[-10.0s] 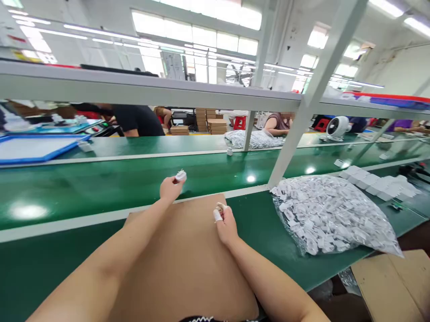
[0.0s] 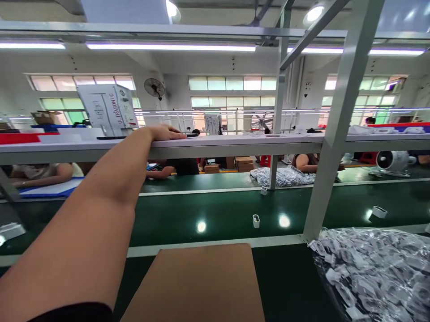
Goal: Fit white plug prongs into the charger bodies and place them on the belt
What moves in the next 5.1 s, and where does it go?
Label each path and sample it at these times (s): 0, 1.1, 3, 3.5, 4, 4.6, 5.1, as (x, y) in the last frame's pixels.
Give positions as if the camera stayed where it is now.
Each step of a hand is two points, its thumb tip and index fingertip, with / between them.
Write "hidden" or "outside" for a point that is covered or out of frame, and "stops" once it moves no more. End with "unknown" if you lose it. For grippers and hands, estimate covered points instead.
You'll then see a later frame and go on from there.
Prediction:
black smartphone: (188, 135) (161, 112) hidden hidden hidden hidden hidden
white charger body: (256, 221) (256, 221) (213, 229) outside (218, 308) (217, 297) (215, 297)
white plug prong insert: hidden hidden hidden hidden (329, 274) (222, 281) (217, 288)
left hand: (187, 135)/(176, 134) (152, 97)/(169, 110) (221, 233)/(221, 230) outside/(235, 317) outside/(220, 311) (221, 310)/(220, 296) (220, 309)/(219, 296)

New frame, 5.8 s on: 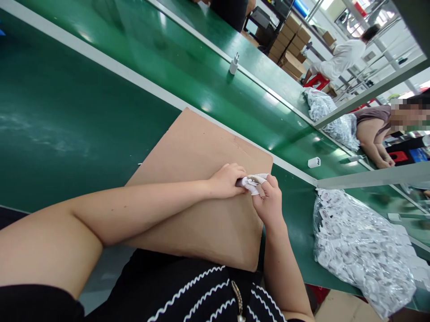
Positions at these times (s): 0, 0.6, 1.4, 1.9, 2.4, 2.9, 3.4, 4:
white charger body: (245, 182) (248, 180) (210, 117) (189, 81) stops
white charger body: (314, 163) (314, 163) (314, 163) (293, 148) (278, 191) (265, 195) (258, 192) (259, 191)
white plug prong insert: hidden hidden hidden (306, 194) (298, 194) (279, 194) (262, 191) (263, 189)
left hand: (248, 190)/(248, 184) (251, 190)/(248, 182) (247, 101)/(230, 75) (292, 154)/(288, 144) (266, 192)/(270, 186) (259, 198)/(259, 191) stops
right hand: (252, 184)/(249, 179) (293, 183)/(300, 177) (324, 213)/(324, 212) (315, 196)/(308, 189) (303, 197)/(301, 187) (279, 196)/(280, 189) (262, 193)/(261, 186) (264, 190)/(261, 187)

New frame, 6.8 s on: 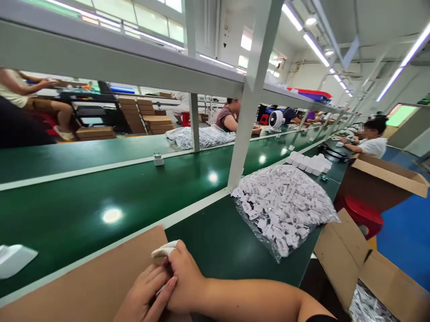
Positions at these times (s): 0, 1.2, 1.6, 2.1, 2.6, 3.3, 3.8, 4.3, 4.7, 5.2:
white charger body: hidden (213, 177) (213, 177) (213, 177) (213, 177) (213, 177) (177, 199) outside outside outside
white plug prong insert: hidden hidden hidden hidden hidden hidden (223, 217) (214, 234) (124, 315) outside
left hand: (174, 281)/(179, 281) (174, 278)/(183, 281) (175, 277)/(183, 281) (175, 276)/(183, 281) (175, 273)/(178, 287) (176, 245)/(176, 253) (187, 195)/(174, 191) (161, 287)/(161, 267) outside/(130, 321) outside
right hand: (155, 295)/(151, 257) (155, 294)/(143, 273) (155, 294)/(144, 275) (156, 293)/(145, 276) (159, 289)/(147, 270) (250, 214)/(248, 206) (224, 218)/(228, 212) (216, 237)/(211, 225) outside/(123, 301) outside

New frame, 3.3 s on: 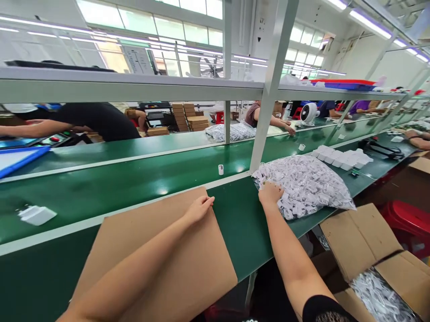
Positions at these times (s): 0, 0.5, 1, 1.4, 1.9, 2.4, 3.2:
white charger body: (221, 169) (212, 171) (200, 209) (186, 227) (179, 229) stops
white plug prong insert: hidden (243, 186) (236, 191) (192, 211) (186, 223) (190, 221) (193, 220)
left hand: (213, 196)/(212, 203) (219, 173)/(211, 169) (206, 212)/(205, 205) (196, 232)/(191, 224) (195, 229)/(188, 231) stops
right hand: (264, 189)/(264, 184) (244, 186)/(247, 184) (237, 191)/(234, 187) (193, 215)/(192, 207) (192, 223)/(181, 222) (199, 221)/(189, 225) (194, 223)/(188, 224)

